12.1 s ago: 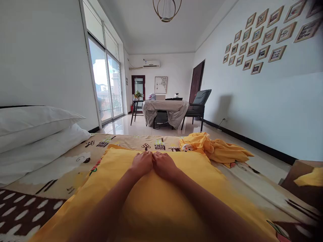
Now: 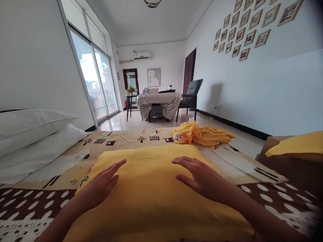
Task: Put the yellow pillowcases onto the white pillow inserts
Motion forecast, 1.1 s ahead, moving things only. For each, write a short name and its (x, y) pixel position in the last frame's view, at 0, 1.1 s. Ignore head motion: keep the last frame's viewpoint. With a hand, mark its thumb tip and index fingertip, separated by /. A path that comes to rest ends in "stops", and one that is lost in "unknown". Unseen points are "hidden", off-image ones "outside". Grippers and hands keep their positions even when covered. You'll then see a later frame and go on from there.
pillow in yellow bunny pillowcase: (154, 192) (152, 166)
left hand: (115, 178)/(122, 163) (111, 154)/(113, 156)
right hand: (179, 177)/(175, 165) (185, 147)/(184, 150)

